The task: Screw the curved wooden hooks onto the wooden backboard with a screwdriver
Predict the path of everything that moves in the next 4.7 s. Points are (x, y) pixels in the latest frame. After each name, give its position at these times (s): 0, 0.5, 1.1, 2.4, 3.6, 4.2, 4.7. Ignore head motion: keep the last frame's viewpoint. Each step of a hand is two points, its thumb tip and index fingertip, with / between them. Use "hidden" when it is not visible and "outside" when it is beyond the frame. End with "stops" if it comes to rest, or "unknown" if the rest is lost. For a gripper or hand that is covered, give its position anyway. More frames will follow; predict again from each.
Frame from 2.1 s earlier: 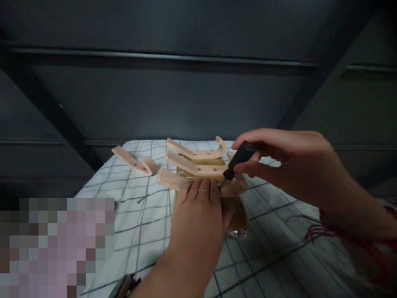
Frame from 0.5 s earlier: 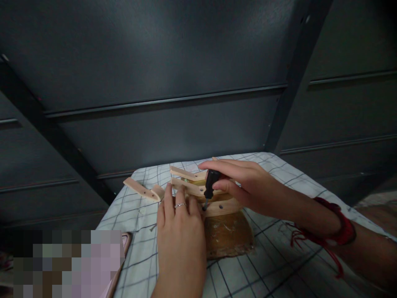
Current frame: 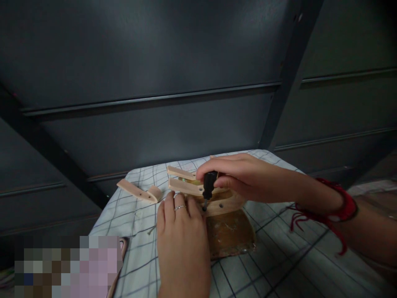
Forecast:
right hand: (215, 180)/(197, 187) (209, 183)/(196, 184) (201, 184)/(205, 181) (204, 183)/(196, 173) (199, 183)/(209, 179) (206, 182)/(193, 179) (203, 183)/(204, 175)

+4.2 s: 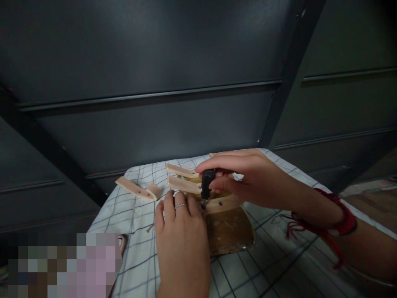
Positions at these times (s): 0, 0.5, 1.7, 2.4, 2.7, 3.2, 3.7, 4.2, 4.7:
black-handled screwdriver: (207, 186) (209, 182) (231, 176) (231, 179) (228, 178) (236, 161) (213, 183) (201, 175) (148, 250)
left hand: (192, 210)/(190, 196) (189, 209)/(190, 199) (206, 225)/(215, 211) (208, 229)/(213, 208) (210, 224)/(212, 206) (196, 207)/(194, 198) (186, 210)/(182, 197) unknown
right hand: (205, 179)/(193, 176) (203, 180)/(204, 172) (226, 173)/(222, 165) (232, 170)/(223, 171) (222, 174)/(222, 168) (235, 150)/(233, 148) (209, 176)/(202, 169) (196, 168)/(191, 155) outside/(150, 288)

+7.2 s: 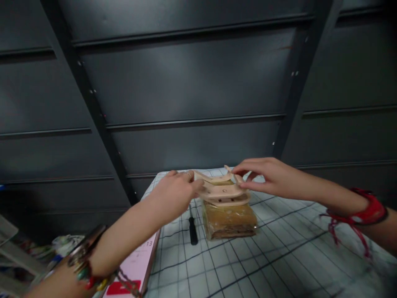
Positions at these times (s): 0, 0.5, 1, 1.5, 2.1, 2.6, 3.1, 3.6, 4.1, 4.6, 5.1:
curved wooden hook: (220, 190) (229, 208) (232, 206) (232, 210) (233, 208) (234, 213) (233, 213) (232, 213) (229, 213) stops
left hand: (193, 190)/(200, 188) (202, 210)/(211, 209) (204, 209)/(214, 206) (207, 215)/(214, 214) (206, 212)/(214, 211) (205, 218)/(216, 215) (205, 217)/(215, 216) (205, 217)/(215, 214) (201, 214)/(206, 198) (185, 213)/(187, 195) (201, 213)/(198, 210)
right hand: (237, 182)/(229, 178) (249, 201)/(239, 199) (253, 198)/(244, 195) (255, 203)/(245, 202) (256, 201)/(244, 197) (255, 204)/(246, 203) (256, 205)/(246, 203) (256, 207)/(245, 204) (257, 205)/(242, 197) (255, 207)/(241, 198) (253, 208)/(240, 205)

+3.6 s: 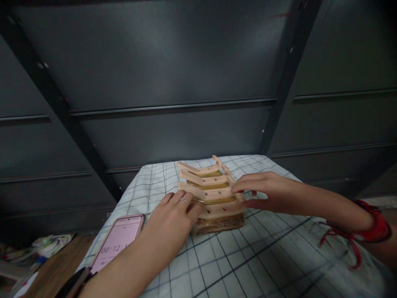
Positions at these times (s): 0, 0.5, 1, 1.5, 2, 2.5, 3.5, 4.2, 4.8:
curved wooden hook: (216, 211) (213, 212) (212, 212) (213, 211) (214, 204) (215, 212) (211, 195) (213, 208) (213, 211)
left hand: (188, 215)/(200, 211) (184, 213)/(190, 195) (166, 213)/(169, 192) (183, 213)/(181, 209) (186, 201)/(182, 197) (185, 210)/(181, 208) (182, 196)/(177, 190) (182, 207)/(179, 200) (180, 213)/(178, 204)
right hand: (243, 201)/(231, 199) (244, 200)/(228, 192) (242, 202)/(227, 193) (239, 202)/(227, 200) (241, 195)/(229, 189) (242, 203)/(233, 202) (236, 184)/(231, 182) (237, 196)/(235, 197) (240, 200)/(238, 202)

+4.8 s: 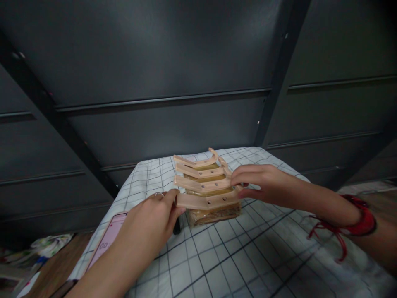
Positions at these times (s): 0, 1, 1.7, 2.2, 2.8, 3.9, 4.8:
black-handled screwdriver: (177, 226) (177, 226) (167, 219) (163, 203) (241, 172) (227, 164) (211, 175)
small metal screw: hidden (158, 206) (144, 206) (130, 207) (190, 203) hidden hidden
left hand: (177, 205)/(175, 198) (154, 206)/(152, 199) (163, 205)/(161, 197) (133, 208)/(129, 212) (190, 209)/(189, 205) (210, 196)/(214, 169) unknown
right hand: (236, 190)/(233, 192) (193, 233)/(183, 239) (177, 232)/(175, 239) (173, 206)/(169, 206) (241, 174)/(244, 160) (227, 161)/(220, 150) (211, 171)/(205, 168)

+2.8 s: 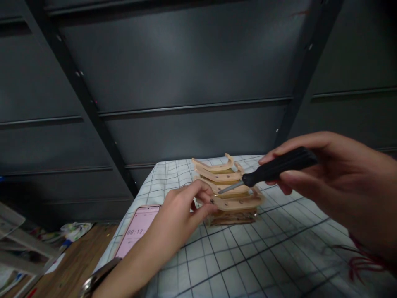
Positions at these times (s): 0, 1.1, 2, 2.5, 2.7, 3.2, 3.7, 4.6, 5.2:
black-handled screwdriver: (270, 171) (249, 167) (232, 177) (231, 177) (234, 175) (236, 171) (233, 169) (237, 170) (234, 169)
curved wooden hook: (233, 204) (233, 204) (233, 204) (233, 204) (234, 205) (232, 210) (231, 210) stops
small metal screw: (212, 199) hidden hidden (228, 206) (228, 204) (226, 199) stops
left hand: (212, 205)/(212, 201) (228, 197)/(233, 172) unknown
right hand: (267, 175)/(271, 162) (250, 164)/(242, 153) (233, 173)/(226, 170) (231, 175)/(224, 170) (232, 173)/(229, 168) (233, 178)/(228, 166) (240, 174)/(226, 165) (234, 174)/(229, 167) (236, 170)/(223, 160)

